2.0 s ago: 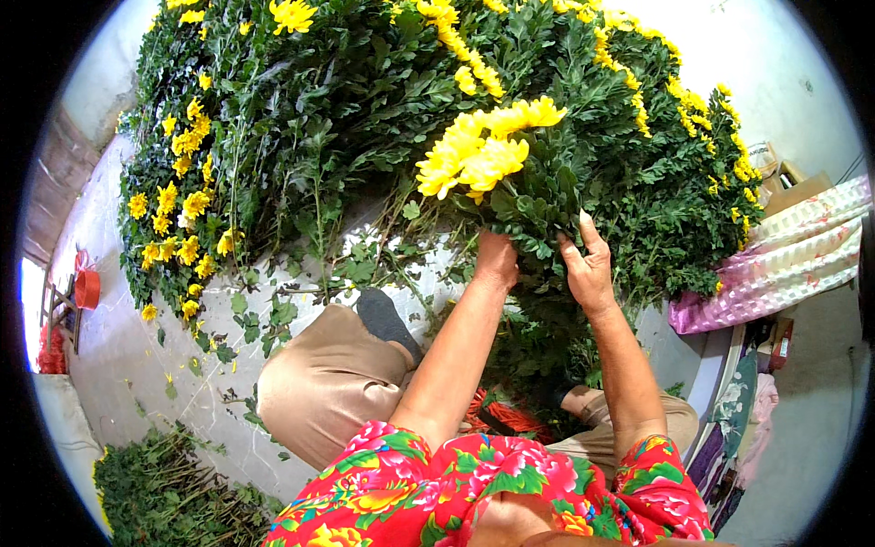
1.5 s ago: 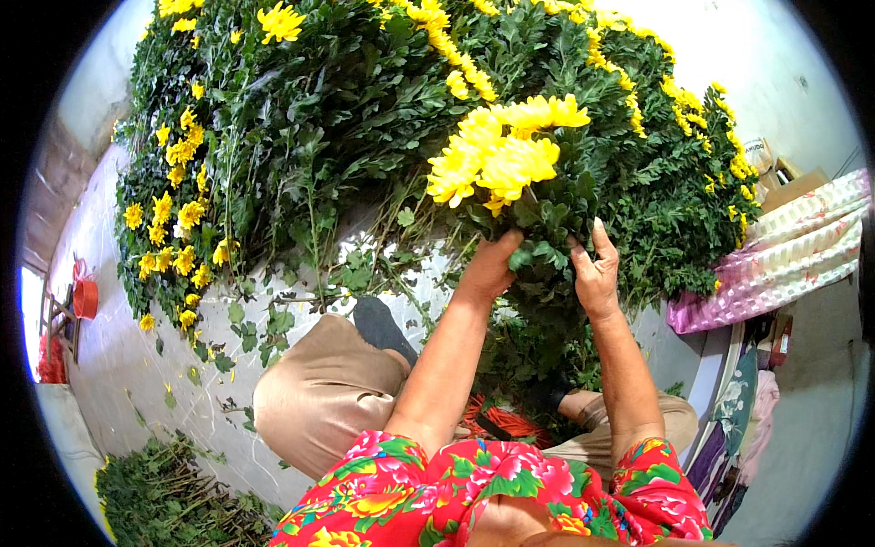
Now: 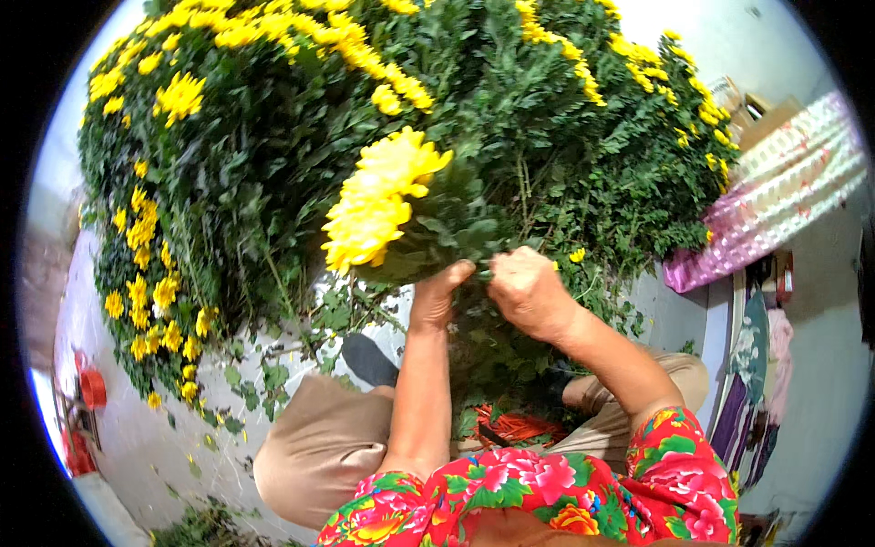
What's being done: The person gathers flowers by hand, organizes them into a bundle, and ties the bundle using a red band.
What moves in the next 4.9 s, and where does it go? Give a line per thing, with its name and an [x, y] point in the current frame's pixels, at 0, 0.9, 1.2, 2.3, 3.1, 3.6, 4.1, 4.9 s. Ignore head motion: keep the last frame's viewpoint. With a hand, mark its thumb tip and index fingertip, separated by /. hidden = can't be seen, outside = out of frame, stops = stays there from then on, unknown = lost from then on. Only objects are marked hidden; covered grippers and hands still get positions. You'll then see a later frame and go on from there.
bouquet of yellow chrysanthemums: [435, 235] [424, 245] [418, 239] [397, 243] [385, 244] [414, 222] [501, 163] [513, 89]
single leafy yellow chrysanthemum stem: hidden [583, 106] [643, 114] [579, 141] [524, 166] [448, 187] hidden hidden
left hand: [466, 266]/[460, 238] [408, 242]/[421, 230] [423, 252]/[432, 239] [375, 256]/[393, 236] [392, 263]/[405, 242] [425, 265]/[429, 234] [573, 218]/[537, 168] [760, 265]/[769, 217]
right hand: [496, 286]/[501, 284] [561, 116]/[566, 131] [670, 98]/[648, 90] [557, 164]/[551, 162] [573, 237]/[576, 195] [494, 282]/[478, 238] [520, 311]/[570, 226] [634, 316]/[654, 223]

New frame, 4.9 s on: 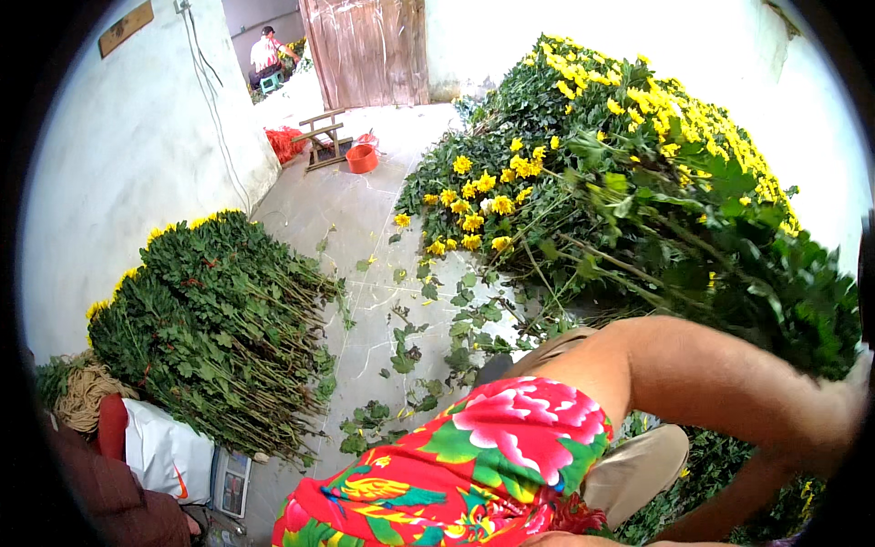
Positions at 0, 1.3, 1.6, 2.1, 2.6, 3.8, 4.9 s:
bouquet of yellow chrysanthemums: [738, 273] [609, 402] [621, 411] [656, 461] [612, 413] [643, 441] [647, 432]
left hand: [788, 438]/[806, 406] [667, 483]/[680, 465] [618, 493]/[637, 483] [600, 416]/[643, 395] [573, 391]/[610, 383] [604, 423]/[629, 407] [606, 436]/[619, 415]
right hand: [721, 394]/[753, 379] [637, 448]/[660, 404] [636, 442]/[654, 417] [641, 441]/[655, 425] outside [633, 496]/[627, 495] [642, 447]/[646, 434]

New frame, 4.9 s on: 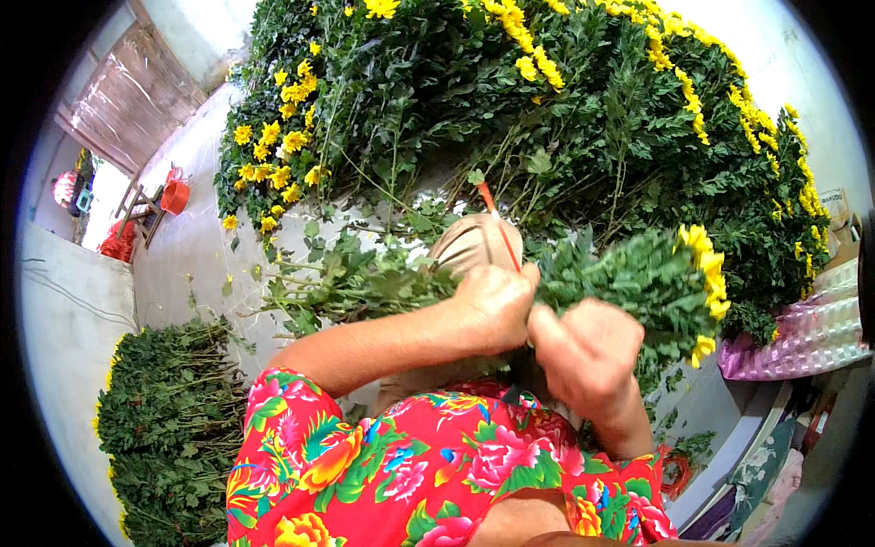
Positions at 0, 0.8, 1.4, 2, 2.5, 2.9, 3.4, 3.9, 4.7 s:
bouquet of yellow chrysanthemums: [567, 290] [522, 330] [523, 341] [532, 342] [532, 344] [517, 344] [519, 339] [521, 339] [520, 319]
red tying band: [500, 230] [544, 304] [541, 312] [528, 260] [554, 341] [557, 330] [546, 332] [545, 281] hidden
left hand: [517, 319]/[519, 288] [514, 287]/[514, 272] [550, 319]/[559, 314] [550, 318]/[545, 314] [538, 321]/[533, 313] [541, 315]/[538, 302] [510, 299]/[511, 288] [561, 277]/[553, 294] [563, 319]/[569, 310]
right hand: [551, 337]/[544, 322] [551, 264]/[553, 259] [553, 287]/[556, 276] [566, 320]/[563, 307] [568, 320]/[567, 306] [570, 309]/[571, 303] [574, 369]/[567, 362] [579, 342]/[575, 340] [583, 299]/[578, 294]

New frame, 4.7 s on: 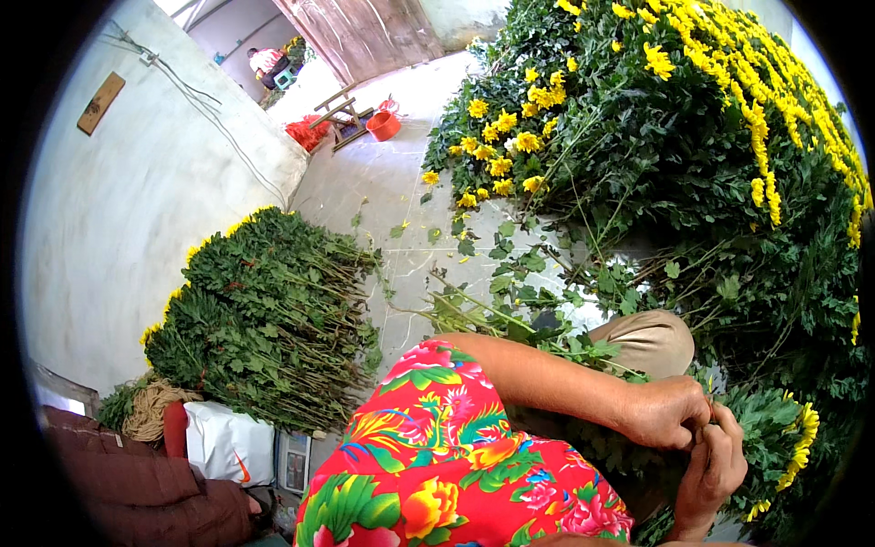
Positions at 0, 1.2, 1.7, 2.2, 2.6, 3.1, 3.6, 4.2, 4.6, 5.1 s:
bouquet of yellow chrysanthemums: [656, 424] [649, 427] [650, 424] [717, 436] [735, 372] hidden hidden outside stops
left hand: [684, 443]/[693, 438] [694, 436]/[696, 424] [664, 441]/[668, 429] [628, 451]/[696, 401] [681, 458]/[738, 423] [773, 508]/[800, 483] [740, 285]/[736, 283] [700, 328]/[700, 318] [651, 351]/[666, 340] [628, 356]/[641, 343]
right hand: [712, 437]/[712, 430] [708, 422]/[715, 415] [716, 410]/[717, 405] [708, 446]/[730, 427] [594, 494]/[609, 460] unknown

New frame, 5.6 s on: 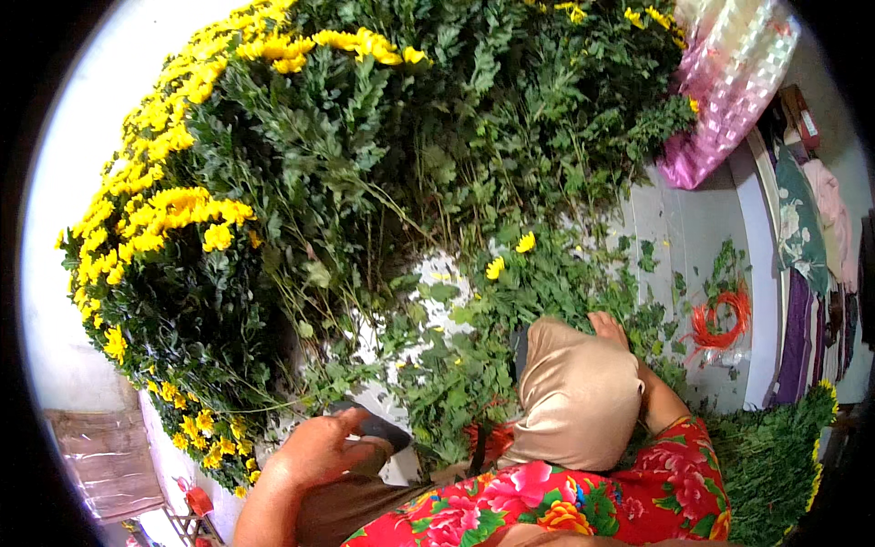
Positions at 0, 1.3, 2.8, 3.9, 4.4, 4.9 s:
loose bunch of leafy chrysanthemum stems: [342, 164] [381, 142] [340, 179] [357, 159] [425, 145] [402, 178]
left hand: [371, 447]/[368, 416] [370, 328]/[345, 282] [308, 262]/[305, 266] [297, 268]/[275, 252] [305, 228]/[316, 230] [332, 188]/[371, 190]
right hand: [593, 336]/[600, 314] [448, 261]/[458, 285] [327, 251]/[330, 223] [392, 226]/[391, 202] [491, 217]/[485, 190] [464, 230]/[462, 190]

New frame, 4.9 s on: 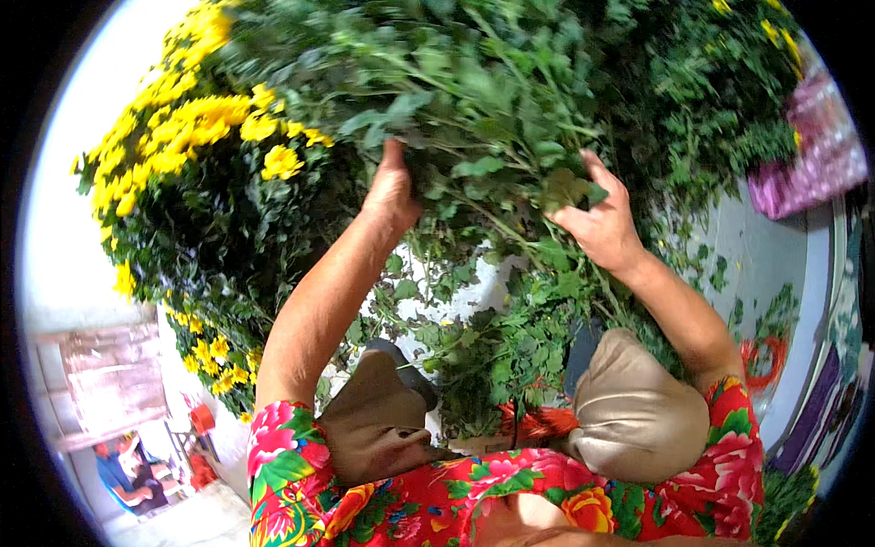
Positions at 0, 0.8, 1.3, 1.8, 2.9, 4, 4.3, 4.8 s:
loose bunch of leafy chrysanthemum stems: [479, 123] [606, 268] [568, 285] [568, 285] [557, 280] [557, 275] [551, 270] [545, 271]
left hand: [397, 123]/[443, 131] [601, 336]/[605, 328] [569, 355]/[564, 362] [547, 338]/[550, 344] [527, 301]/[534, 291] [547, 296]/[554, 293] [546, 288]/[555, 285] [539, 291]/[546, 285]
right hand: [561, 209]/[565, 159] [677, 363]/[689, 338] [648, 347]/[656, 321] [611, 331]/[612, 300] [600, 326]/[601, 311] [604, 305]/[594, 284] [587, 322]/[575, 301] [634, 285]/[628, 288]

